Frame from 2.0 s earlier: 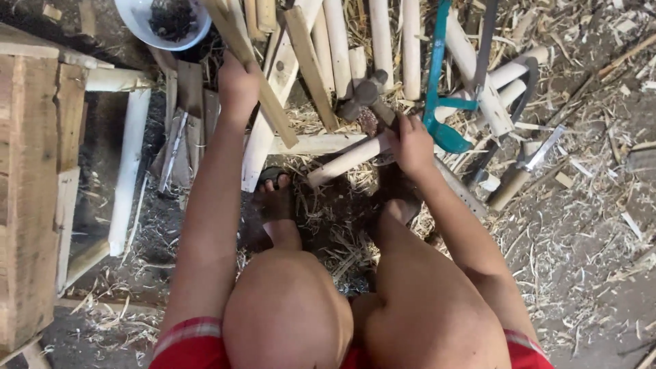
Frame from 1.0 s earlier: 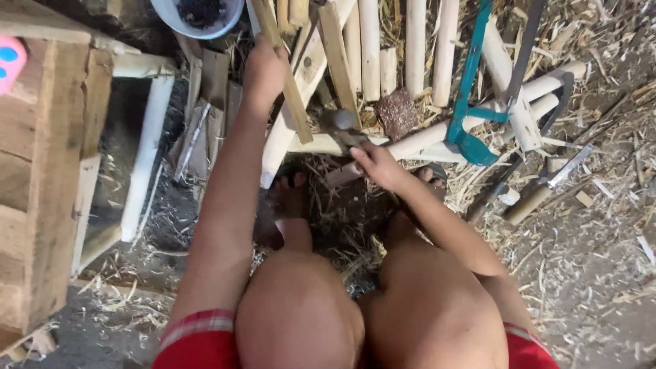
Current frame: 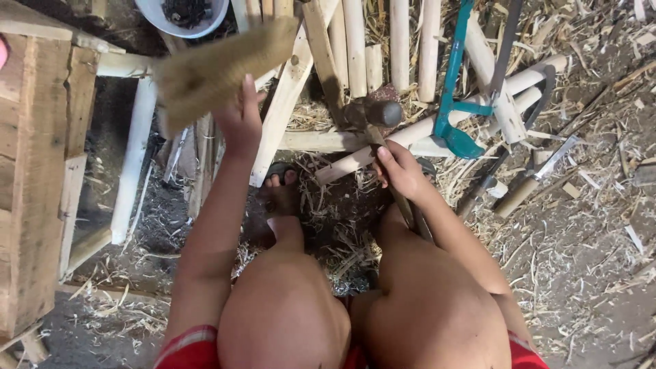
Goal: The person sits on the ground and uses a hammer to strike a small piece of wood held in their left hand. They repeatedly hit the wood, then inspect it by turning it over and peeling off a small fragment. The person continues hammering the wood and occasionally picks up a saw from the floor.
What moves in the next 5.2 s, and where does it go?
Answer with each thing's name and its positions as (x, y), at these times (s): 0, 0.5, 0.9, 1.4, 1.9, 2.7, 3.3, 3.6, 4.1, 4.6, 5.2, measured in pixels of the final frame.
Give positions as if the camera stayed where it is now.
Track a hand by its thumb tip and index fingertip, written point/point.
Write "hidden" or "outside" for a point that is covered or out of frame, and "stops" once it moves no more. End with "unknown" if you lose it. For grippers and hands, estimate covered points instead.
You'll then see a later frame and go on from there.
flat wooden plank: (226, 74) (241, 116) (259, 126) (257, 130) (256, 125) (273, 135) (248, 81) (274, 84) (279, 88) (282, 88) (256, 106)
hammer with wooden handle: (387, 160) (378, 161) (372, 158) (349, 120) (377, 132) (396, 143) (392, 150) (381, 152) (375, 157) (374, 160) (423, 156)
left hand: (250, 81)/(242, 69) (257, 161)/(199, 113) (274, 185)/(244, 163) (265, 204)/(246, 185) (255, 214)/(220, 173) (241, 181)/(232, 167) (233, 162)/(221, 143) (257, 150)/(248, 136) (261, 155)/(253, 137) (262, 156)/(251, 141) (251, 153)/(258, 143)
right hand: (381, 149)/(377, 162) (371, 149)/(369, 164) (367, 140)/(364, 156) (341, 79)/(333, 99) (368, 78)/(356, 100) (386, 97)/(373, 116) (388, 108)/(375, 126) (380, 114)/(370, 133) (370, 120)/(363, 139) (370, 126)/(365, 143) (394, 137)/(414, 130)

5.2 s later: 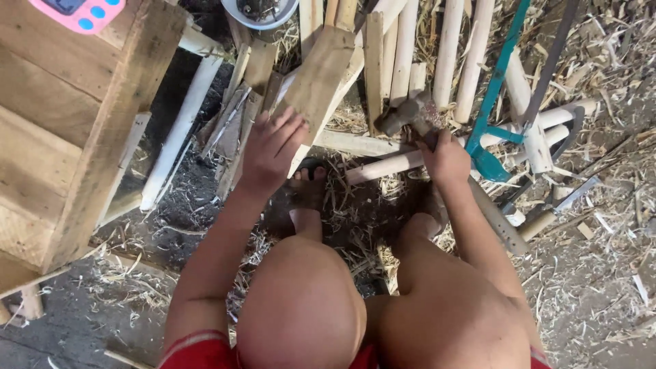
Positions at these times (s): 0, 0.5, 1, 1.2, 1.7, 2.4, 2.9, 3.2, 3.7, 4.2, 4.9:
flat wooden plank: (316, 87) (319, 89) (364, 108) (382, 116) (380, 105) (334, 42) (359, 64) (357, 63) (364, 60) (361, 60) (358, 61)
hammer with wooden handle: (451, 164) (455, 164) (521, 168) (521, 168) (521, 168) (465, 165) (440, 176) (413, 163) (369, 148) (374, 133) (388, 146)
left hand: (302, 130)/(311, 121) (314, 125)/(322, 119) (361, 123)/(373, 123) (368, 128)/(382, 126) (370, 111)/(377, 97) (290, 70)/(281, 53) (309, 117)/(299, 117) (311, 115)/(301, 113) (309, 117)/(300, 109) (309, 115)/(300, 110) (302, 113)/(300, 113)
right hand: (421, 147)/(441, 143) (420, 138)/(435, 127) (379, 147)/(361, 123) (383, 148)/(374, 129) (390, 128)/(395, 97) (423, 145)/(435, 130) (413, 157)/(422, 143) (385, 143)/(391, 151) (349, 138)/(358, 142) (358, 127)/(360, 129) (369, 139)/(373, 140)

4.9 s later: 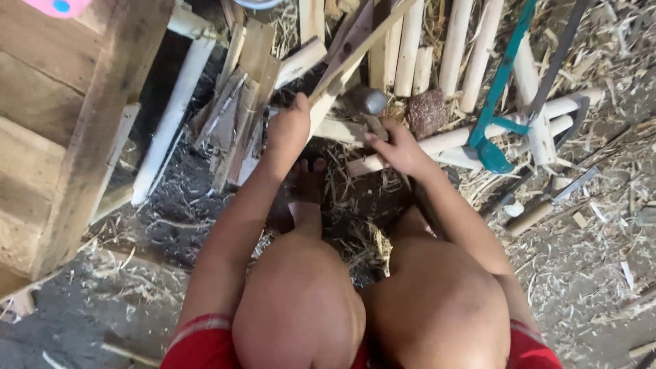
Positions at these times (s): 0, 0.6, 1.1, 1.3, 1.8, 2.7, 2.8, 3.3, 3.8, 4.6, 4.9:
flat wooden plank: (359, 53) (365, 50) (364, 52) (365, 52) (369, 50) (364, 72) (366, 70) (379, 69) (384, 71) (391, 68) (403, 63)
hammer with wooden handle: (392, 149) (385, 158) (385, 155) (379, 157) (378, 154) (433, 155) (435, 157) (434, 160) (431, 161) (449, 179) (489, 176)
left hand: (298, 107)/(297, 106) (303, 111)/(300, 105) (302, 115)/(302, 106) (303, 115)/(303, 107) (301, 116)/(301, 103) (307, 103)/(307, 97) (308, 101)/(307, 94) (326, 107)/(325, 99) (331, 106)/(328, 96) (370, 40)/outside (397, 27)/outside
right hand: (368, 136)/(372, 138) (360, 146)/(367, 147) (360, 142)/(369, 144) (352, 146)/(363, 146) (353, 144)/(362, 142) (405, 139)/(422, 130) (405, 141)/(422, 131) (405, 146)/(420, 130) (402, 145)/(416, 130) (431, 161)/(436, 140) (473, 159)/(462, 133)

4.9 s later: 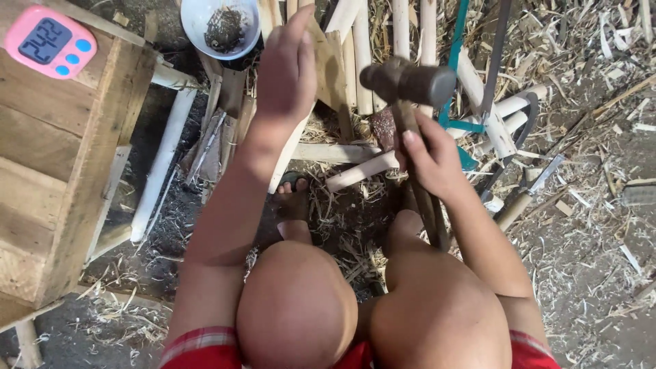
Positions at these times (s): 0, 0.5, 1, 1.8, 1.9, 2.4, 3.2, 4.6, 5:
flat wooden plank: (326, 67) (342, 63) (344, 63) (360, 68) (363, 69) (364, 75) (412, 96) (427, 117) (407, 124)
hammer with wooden handle: (415, 144) (427, 117) (410, 126) (430, 130) (433, 134) (433, 153) (457, 172) stops
left hand: (308, 39)/(313, 8) (329, 43)/(337, 17) (334, 40)/(340, 17) (352, 52)/(357, 17) (356, 55)/(363, 22) (371, 69)/(366, 57) (399, 90)/(405, 73) (408, 113)/(415, 96) (393, 117)/(394, 116)
right hand: (407, 136)/(397, 118) (419, 109)/(410, 75) (397, 120)/(394, 102) (418, 114)/(408, 116) (424, 116)/(413, 108) (415, 139)/(426, 122) (384, 120)/(408, 58) (389, 149)/(440, 81) (374, 151)/(415, 87)

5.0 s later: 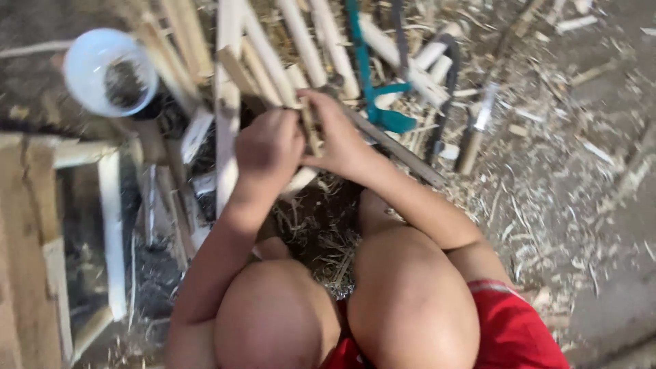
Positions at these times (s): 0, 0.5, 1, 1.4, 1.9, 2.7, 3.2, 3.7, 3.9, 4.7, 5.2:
flat wooden plank: (310, 125) (329, 123) (367, 120) (309, 135) (289, 133) (275, 129) (285, 131) (279, 131) (277, 132) (282, 145) (284, 143)
hammer with wooden handle: (390, 146) (390, 146) (390, 146) (390, 146) (364, 135) (345, 131) (356, 122) (422, 108) (457, 117) (477, 163) (480, 170)
left hand: (293, 125)/(292, 124) (317, 123)/(312, 127) (350, 166)/(327, 110) (310, 152)/(294, 140) (295, 139)/(278, 136) (275, 130)/(271, 131) (289, 138)/(278, 143) (284, 140)/(270, 143) (281, 141)/(268, 143) (280, 146)/(273, 139) (277, 148)/(276, 143)
right hand: (294, 161)/(301, 89) (310, 163)/(323, 95) (357, 145)/(383, 75) (391, 124)/(415, 94) (384, 161)/(400, 148) (357, 160)/(364, 162) (370, 163)/(382, 154) (411, 152)/(416, 156) (432, 143)/(433, 152) (463, 171)/(462, 183) (475, 188)/(480, 189)

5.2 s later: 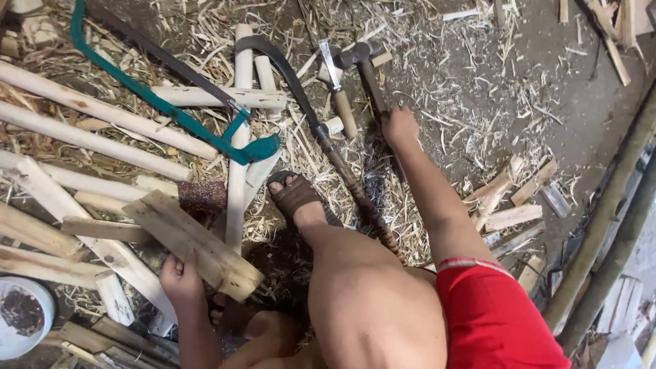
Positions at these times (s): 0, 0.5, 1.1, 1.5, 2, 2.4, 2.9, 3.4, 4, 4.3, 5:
flat wooden plank: (193, 244) (195, 248) (189, 240) (194, 243) (188, 241) (190, 237) (181, 245) (169, 243) (137, 247) (128, 250) (131, 224)
long-handled sickle: (322, 135) (322, 135) (322, 135) (322, 135) (322, 135) (328, 140) (323, 131) (302, 155) (319, 119) (337, 116) (321, 129)
left hand: (190, 255)/(188, 249) (190, 262)/(192, 269) (193, 263)/(189, 271) (195, 265)/(194, 254) (192, 267)/(189, 251) (184, 258)/(177, 249) (172, 267)/(168, 263) (168, 270)/(163, 263) (151, 280)/(146, 274) (139, 283)/(133, 277) (143, 264)/(135, 255)
right hand: (387, 120)/(392, 116) (358, 123)/(364, 118) (350, 132)/(339, 120) (340, 135)/(340, 121) (326, 113)/(337, 99) (321, 141)/(328, 124) (314, 137)/(318, 124) (296, 158)/(310, 163) (310, 122)/(322, 127) (330, 123)/(339, 127) (314, 138)/(328, 132)

